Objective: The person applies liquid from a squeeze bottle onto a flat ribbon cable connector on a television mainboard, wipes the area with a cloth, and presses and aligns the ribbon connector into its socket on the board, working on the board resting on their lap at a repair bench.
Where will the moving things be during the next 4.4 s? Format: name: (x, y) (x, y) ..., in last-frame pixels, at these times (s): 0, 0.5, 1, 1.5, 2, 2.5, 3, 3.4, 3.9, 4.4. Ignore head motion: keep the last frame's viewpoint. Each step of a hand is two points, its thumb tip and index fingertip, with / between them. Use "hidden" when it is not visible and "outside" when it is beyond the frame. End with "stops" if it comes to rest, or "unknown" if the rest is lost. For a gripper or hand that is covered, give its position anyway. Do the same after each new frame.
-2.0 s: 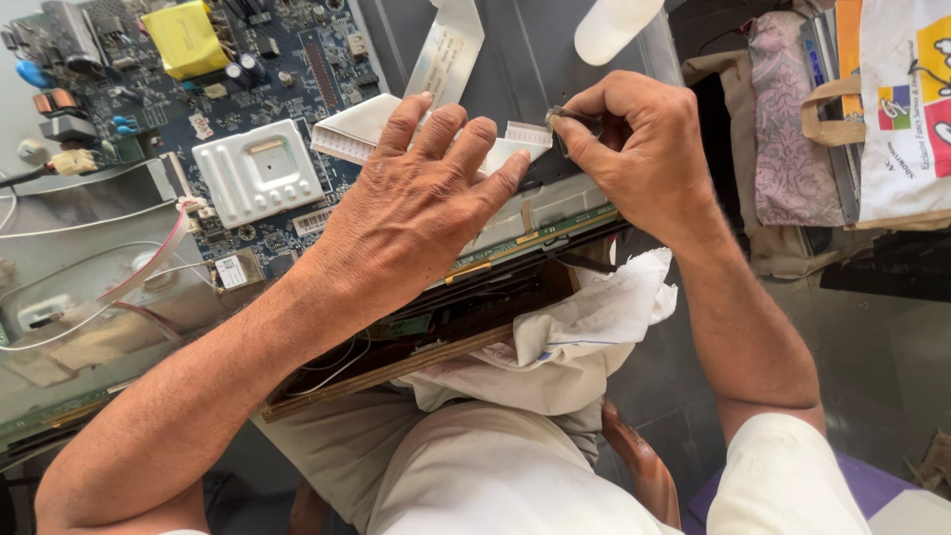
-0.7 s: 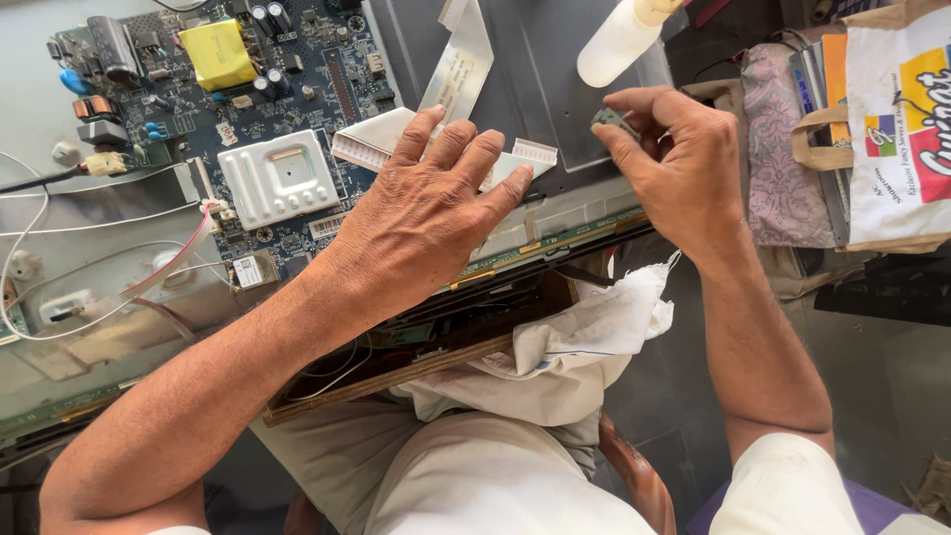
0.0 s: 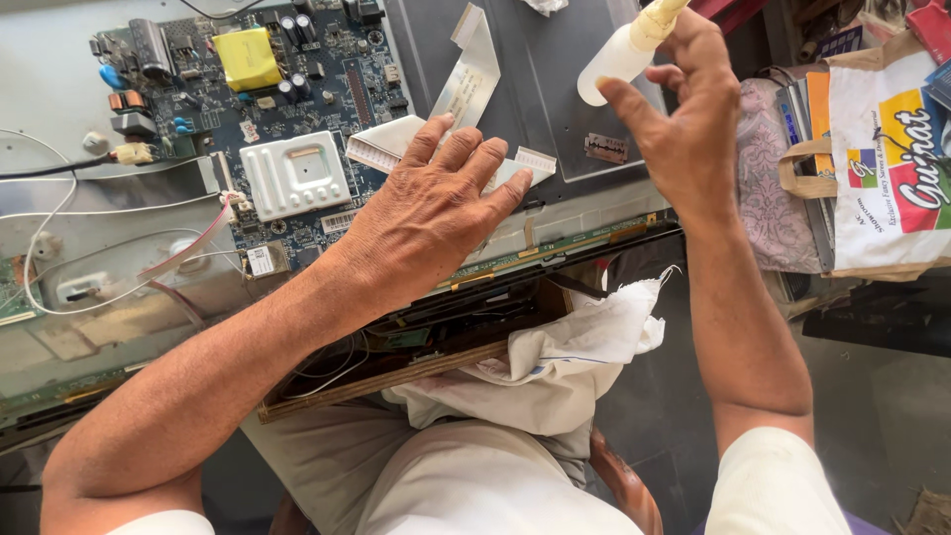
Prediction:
plastic squeeze bottle: (626, 53) (626, 142) (639, 251) (588, 218) (651, 163) (649, 144) (632, 134) (627, 102) (613, 92) (616, 91)
folded white flat ribbon cable: (401, 140) (388, 208) (427, 282) (377, 241) (433, 189) (431, 173) (421, 154) (413, 138) (411, 136) (400, 132)
left hand: (471, 206)/(518, 170) (465, 266)/(515, 235) (493, 336)/(545, 315) (446, 296)/(500, 275) (496, 252)/(553, 232) (495, 238)/(552, 217) unknown
right hand: (604, 81)/(647, 22) (617, 157)/(624, 124) (656, 248)/(629, 232) (616, 205)/(583, 192) (681, 157)/(645, 147) (680, 139)/(642, 128) (666, 125)/(628, 115) (664, 96)/(627, 84) (651, 82)/(608, 75) (650, 81)/(613, 76)

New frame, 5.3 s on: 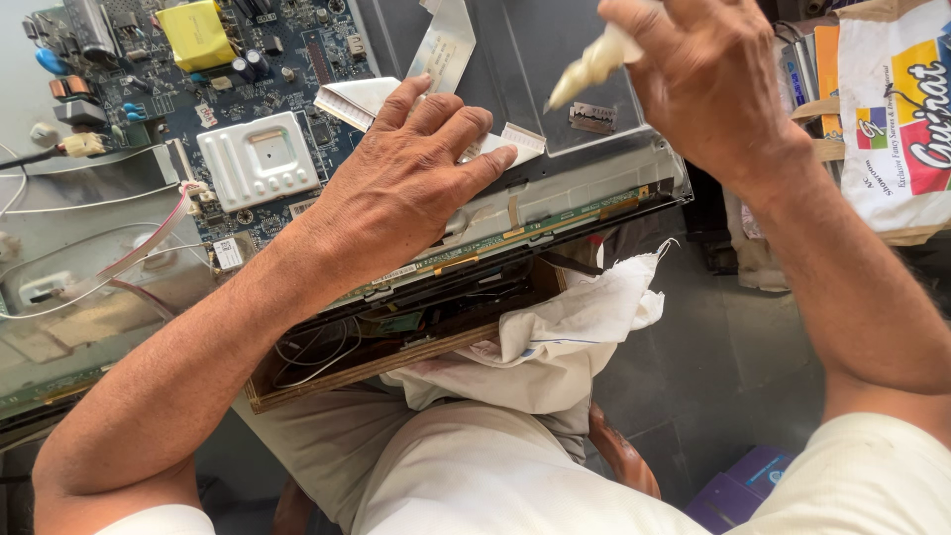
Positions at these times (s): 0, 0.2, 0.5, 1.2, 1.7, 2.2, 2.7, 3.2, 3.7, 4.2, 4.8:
plastic squeeze bottle: (621, 39) hidden hidden hidden outside stops
white cloth with blue stripes: (557, 336) (557, 336) (557, 336) (557, 336) (540, 347) (550, 335) (558, 342) (595, 297) (561, 266) (556, 253) (567, 257)
folded white flat ribbon cable: (373, 100) (369, 99) (361, 97) (487, 142) (348, 99) (347, 90) (356, 84) (365, 81) (379, 80) (397, 71) (511, 52)
left hand: (448, 176)/(508, 150) (447, 173)/(508, 146) (440, 168)/(500, 146) (430, 169)/(494, 150) (431, 173)/(489, 147) (429, 166)/(486, 141) (435, 163)/(493, 134) (446, 167)/(504, 133) (462, 164)/(516, 132) (477, 160)/(536, 132) (489, 164)/(541, 127)

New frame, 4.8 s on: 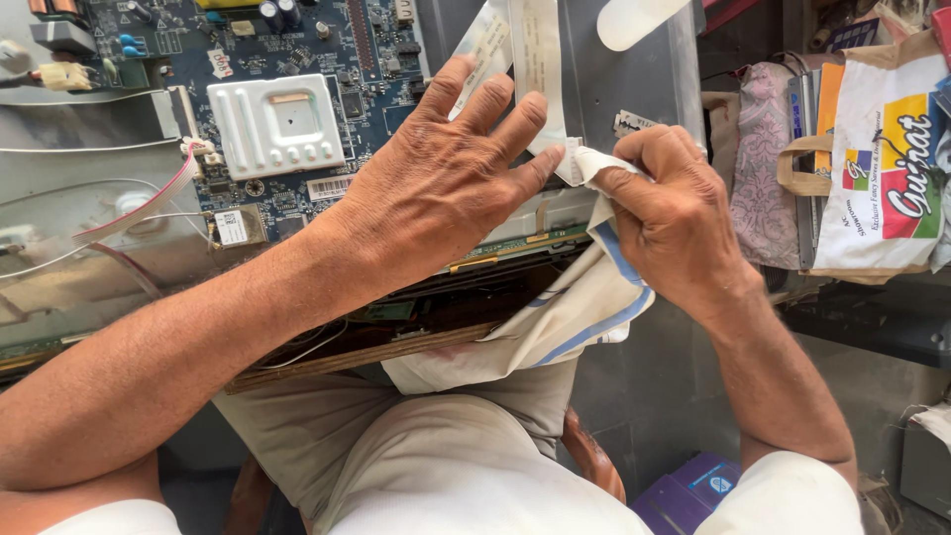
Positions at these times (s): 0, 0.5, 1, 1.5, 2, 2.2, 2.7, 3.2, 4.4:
white cloth with blue stripes: (580, 302) (563, 304) (553, 307) (545, 315) (544, 322) (542, 330) (542, 329) (543, 332) (554, 332)
folded white flat ribbon cable: (535, 59) (517, 59) (519, 62) (510, 65) (507, 80) (504, 86) (501, 88) (490, 90) (470, 84)
left hand: (496, 175)/(554, 144) (514, 202)/(543, 141) (511, 197)/(543, 140) (503, 200)/(541, 140) (497, 207)/(536, 150) (495, 202)/(539, 150) (497, 215)/(529, 159) (494, 213)/(532, 162) (519, 208)/(537, 158)
right hand: (611, 186)/(588, 164) (595, 195)/(574, 173) (595, 185)/(574, 163) (586, 195)/(567, 172) (589, 210)/(566, 186) (587, 218)/(565, 196) (600, 202)/(581, 176) (590, 224)/(571, 199) (604, 203)/(588, 181)

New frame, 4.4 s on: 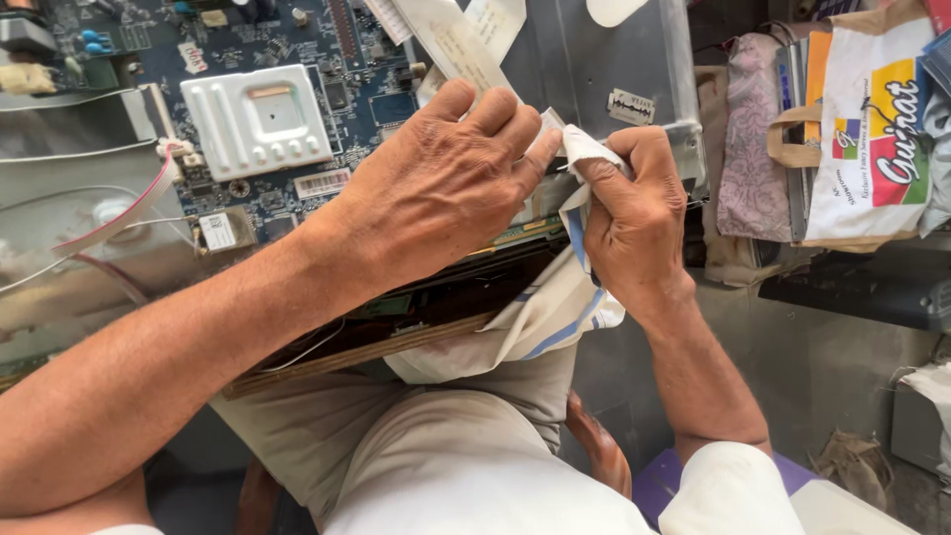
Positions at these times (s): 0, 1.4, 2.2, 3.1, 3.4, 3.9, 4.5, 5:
white cloth with blue stripes: (554, 302) (548, 295) (547, 291) (556, 285) (561, 281) stops
folded white flat ribbon cable: (455, 46) (427, 48) (429, 39) (441, 34) (448, 35) stops
left hand: (511, 177)/(528, 122) (492, 180)/(535, 109) (495, 176)/(535, 105) (499, 171)/(535, 104) (509, 170)/(549, 96) (515, 171)/(541, 118) (518, 169)/(554, 104) (513, 168)/(554, 104)
right hand: (598, 169)/(581, 146) (597, 150)/(576, 117) (595, 140)/(571, 110) (608, 125)/(584, 98) (623, 115)/(600, 99) (605, 129)/(577, 104) (605, 123)/(577, 89) (600, 122)/(573, 98)

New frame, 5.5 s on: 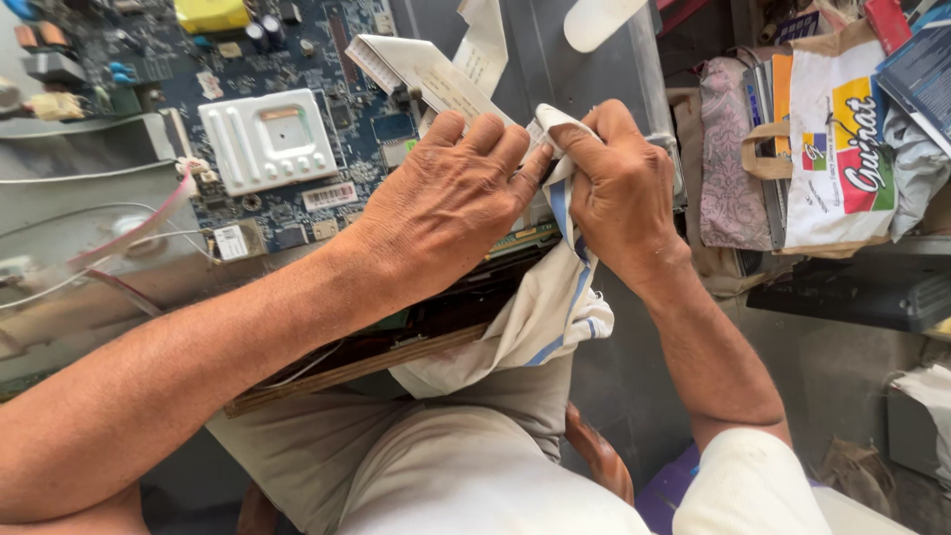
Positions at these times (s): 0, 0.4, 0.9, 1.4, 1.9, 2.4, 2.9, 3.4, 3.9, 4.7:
right hand: (584, 152)/(557, 129) (583, 143)/(557, 124) (586, 150)/(557, 128) (597, 156)/(573, 133) (600, 164)/(575, 143) (617, 153)/(595, 138) (586, 173)/(564, 148) (595, 160)/(573, 137) (597, 165)/(574, 144) (597, 168)/(576, 152)

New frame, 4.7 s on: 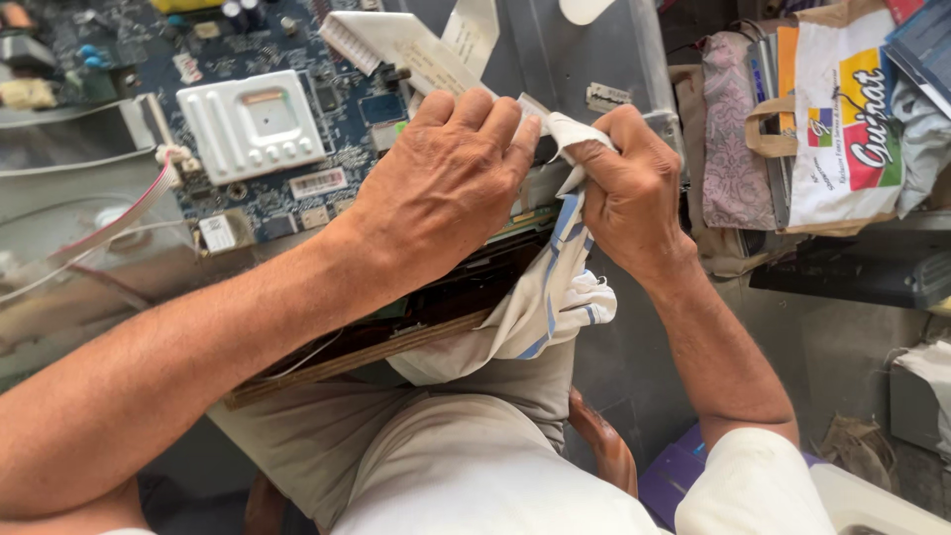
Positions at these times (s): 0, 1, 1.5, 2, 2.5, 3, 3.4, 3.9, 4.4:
folded white flat ribbon cable: (421, 52) (419, 51) (419, 52) (420, 52) (426, 52) (444, 48) stops
right hand: (591, 145)/(569, 128) (593, 142)/(573, 122) (596, 139)/(573, 118) (593, 139)/(568, 120) (599, 137)/(568, 114) (595, 144)/(569, 125) (596, 136)/(568, 118) (595, 127)/(570, 109) (594, 119)/(572, 105)

